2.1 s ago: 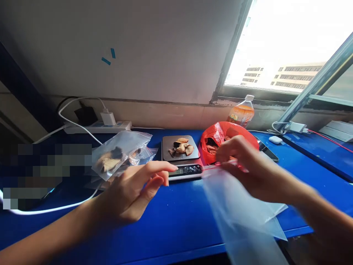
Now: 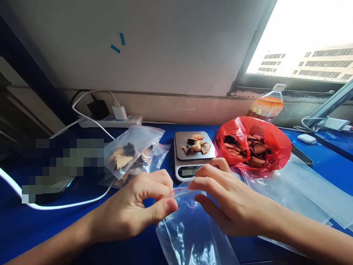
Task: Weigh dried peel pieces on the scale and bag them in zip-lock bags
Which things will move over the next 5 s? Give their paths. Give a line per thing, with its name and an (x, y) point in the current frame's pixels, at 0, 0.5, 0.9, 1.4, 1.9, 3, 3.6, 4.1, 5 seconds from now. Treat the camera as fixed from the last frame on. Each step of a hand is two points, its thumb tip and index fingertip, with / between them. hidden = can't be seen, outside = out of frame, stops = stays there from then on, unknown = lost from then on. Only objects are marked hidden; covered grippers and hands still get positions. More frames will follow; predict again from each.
clear zip-lock bag: (196, 234) (203, 217) (193, 221) (194, 223) (189, 233) (193, 235) (189, 237) (189, 236) (169, 241)
bunch of pale dried peel pieces: (197, 148) (197, 148) (197, 148) (200, 148) (182, 174) (195, 213) (192, 216) (192, 214) (178, 228)
bunch of brown dried peel pieces: (195, 138) (195, 138) (195, 138) (195, 138) (195, 138) (195, 138) (195, 138) (196, 139) (191, 206)
left hand: (178, 211)/(156, 226) (174, 185)/(180, 193) (171, 183)/(181, 187) (171, 186)/(183, 192) (175, 184)/(178, 195) (175, 189)/(180, 200) (175, 191)/(178, 201) (173, 190)/(179, 200) (172, 180)/(176, 186)

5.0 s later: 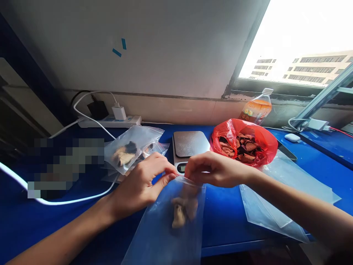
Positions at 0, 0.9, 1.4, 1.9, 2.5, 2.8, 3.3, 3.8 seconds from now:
clear zip-lock bag: (171, 225) (184, 214) (184, 212) (181, 222) (181, 233) (173, 234) (171, 235) (175, 237)
bunch of pale dried peel pieces: (179, 213) (192, 226) (192, 229) (189, 239) (187, 260) (179, 262) (178, 264) outside
bunch of brown dried peel pieces: (190, 193) (195, 195) (197, 199) (197, 208) (197, 231) (192, 234) (191, 236) (191, 242)
left hand: (173, 173)/(176, 179) (171, 160)/(167, 158) (171, 162)/(168, 158) (172, 166)/(172, 162) (178, 172)/(177, 177) (173, 171)/(172, 181) (177, 174)/(174, 179) (179, 176)/(178, 183)
right hand: (189, 180)/(189, 184) (215, 154)/(212, 147) (219, 160)/(210, 167) (214, 166)/(207, 178) (180, 179)/(182, 184) (183, 183)/(183, 187) (182, 181)/(182, 186) (184, 184)/(183, 181)

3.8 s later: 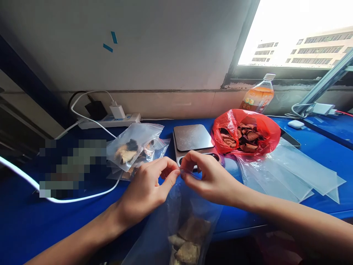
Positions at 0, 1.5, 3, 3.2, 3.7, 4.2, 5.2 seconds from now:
clear zip-lock bag: (179, 227) (142, 195) (174, 202) (175, 209) (128, 150) (144, 158) (138, 145)
bunch of pale dried peel pieces: (185, 252) (146, 210) (183, 215) (184, 224) (148, 158) (159, 161) (159, 161)
bunch of brown dried peel pieces: (195, 230) (156, 190) (182, 190) (180, 199) (142, 145) (151, 150) (152, 150)
left hand: (180, 170)/(180, 176) (144, 138)/(142, 142) (160, 155)/(157, 158) (166, 162)/(164, 166) (123, 116)/(118, 114) (135, 133)/(132, 121) (141, 135)/(141, 128)
right hand: (186, 177)/(185, 174) (191, 155)/(186, 150) (192, 155)/(191, 159) (187, 160)/(186, 164) (245, 125)/(243, 129) (236, 131)/(238, 132) (245, 127)/(243, 125)

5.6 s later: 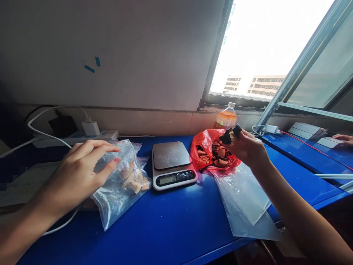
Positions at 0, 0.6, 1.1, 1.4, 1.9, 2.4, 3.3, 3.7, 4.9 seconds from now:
dark curled dried peel piece: (226, 137) (182, 158) (171, 153) (169, 154) (168, 152) stops
tan dried peel piece: (237, 132) (195, 148) (164, 252) (175, 170) (180, 150) stops
long brown dried peel piece: hidden (192, 168) (200, 190) (206, 207) (203, 195) (197, 197) (188, 201) (166, 175) (169, 158)
left hand: (117, 157)/(118, 151) (186, 158)/(182, 158) (166, 156)/(170, 155) (162, 157)/(170, 155) (154, 176)/(163, 169) (156, 171)/(162, 171) (191, 217)/(195, 200) (170, 178)/(165, 171) unknown
right hand: (237, 133)/(232, 130) (197, 150)/(195, 150) (181, 229)/(175, 235) (187, 173)/(175, 170) (192, 149)/(190, 150) (197, 176)/(188, 175) (183, 205)/(186, 196) (209, 159)/(207, 153) (215, 148)/(214, 151)

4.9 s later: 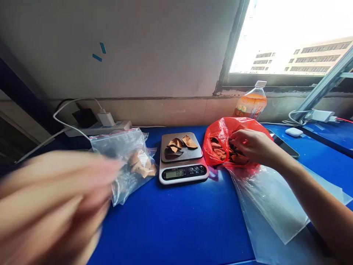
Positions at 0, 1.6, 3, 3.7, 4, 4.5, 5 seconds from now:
right hand: (231, 141)/(230, 143) (238, 145)/(238, 153) (228, 130)/(230, 134) unknown

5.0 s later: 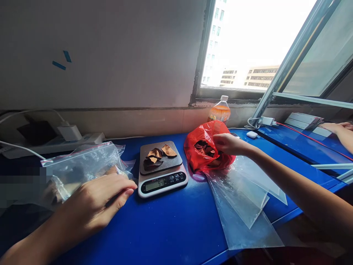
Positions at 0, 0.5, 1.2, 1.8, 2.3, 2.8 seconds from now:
clear zip-lock bag: (83, 169) (118, 163) (92, 157) stops
red plastic bag of peels: (209, 149) (207, 139) (210, 146) (213, 151) (210, 148) (208, 147)
left hand: (126, 188)/(135, 190) (220, 176)/(223, 173) (175, 177)/(182, 176) (204, 150)/(201, 148) (207, 143)/(205, 140) (204, 145)/(202, 142)

